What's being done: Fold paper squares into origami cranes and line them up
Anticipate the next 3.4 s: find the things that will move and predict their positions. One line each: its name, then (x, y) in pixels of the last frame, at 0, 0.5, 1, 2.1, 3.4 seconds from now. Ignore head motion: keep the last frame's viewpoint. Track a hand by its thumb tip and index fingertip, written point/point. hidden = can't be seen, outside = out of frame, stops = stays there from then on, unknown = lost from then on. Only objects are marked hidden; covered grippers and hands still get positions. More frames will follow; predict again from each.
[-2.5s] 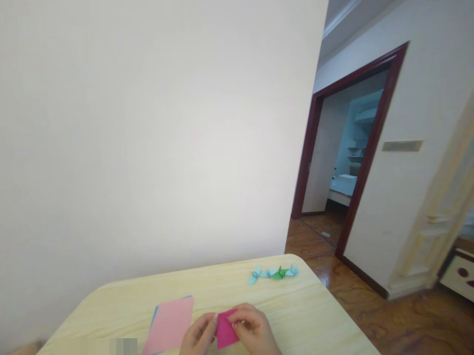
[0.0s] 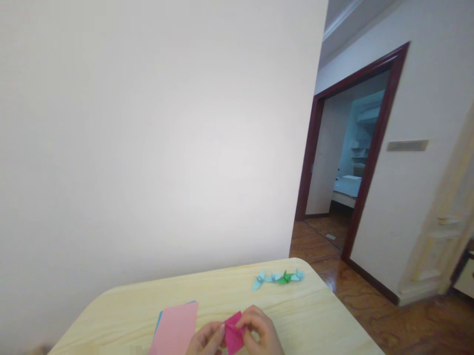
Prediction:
right hand: (247, 331)/(234, 333) (245, 332)/(235, 333) (244, 333)/(233, 334) (244, 335)/(232, 338) (235, 325)/(234, 332)

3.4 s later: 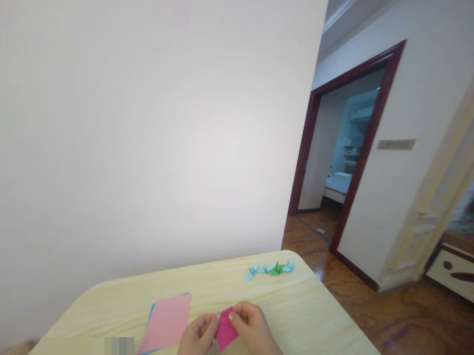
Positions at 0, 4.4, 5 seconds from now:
magenta folded origami paper: (226, 328) (228, 336) (228, 338)
right hand: (227, 314)/(226, 321) (237, 337)/(233, 342) (238, 329)/(237, 336)

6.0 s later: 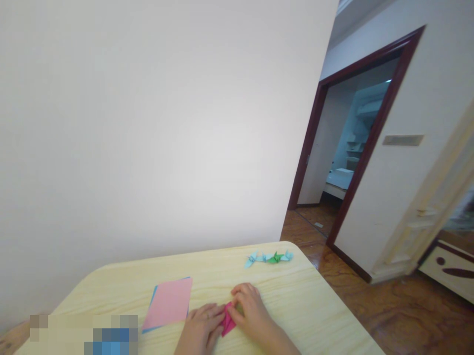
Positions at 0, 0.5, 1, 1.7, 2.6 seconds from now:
left hand: (222, 328)/(231, 316) (225, 332)/(228, 316) (226, 331)/(229, 322) (221, 334)/(229, 321) (209, 346)/(227, 318)

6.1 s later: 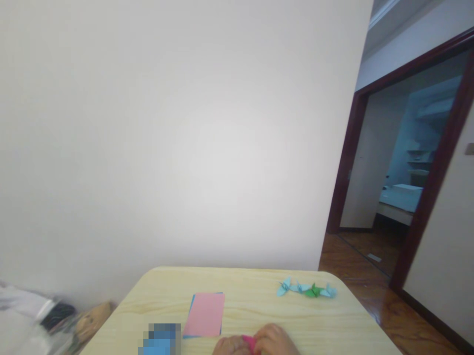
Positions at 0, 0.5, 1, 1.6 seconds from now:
right hand: outside/(254, 354) (254, 349)/(254, 348) stops

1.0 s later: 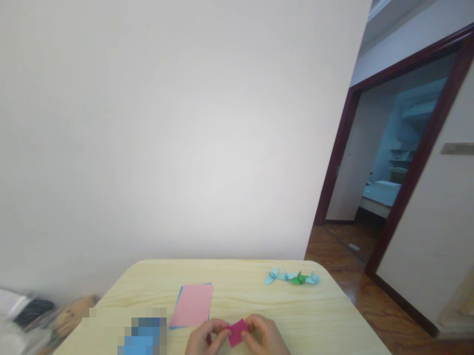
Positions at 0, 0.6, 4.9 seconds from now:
magenta folded origami paper: (237, 332) (237, 332) (239, 344)
left hand: (229, 328)/(228, 328) (230, 329)/(229, 329) outside/(237, 322)
right hand: (244, 333)/(241, 334) (243, 332)/(240, 334) (244, 339)/(238, 346)

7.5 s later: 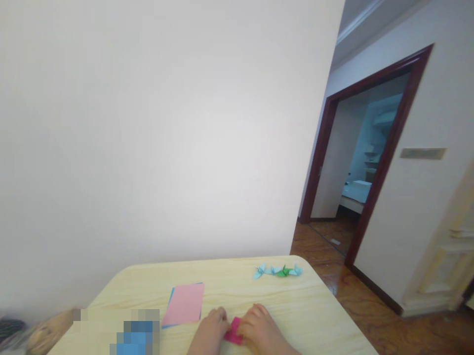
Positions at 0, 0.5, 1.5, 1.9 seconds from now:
left hand: (224, 328)/(232, 330) (231, 333)/(242, 327) stops
right hand: (240, 335)/(237, 337) (244, 325)/(241, 329) stops

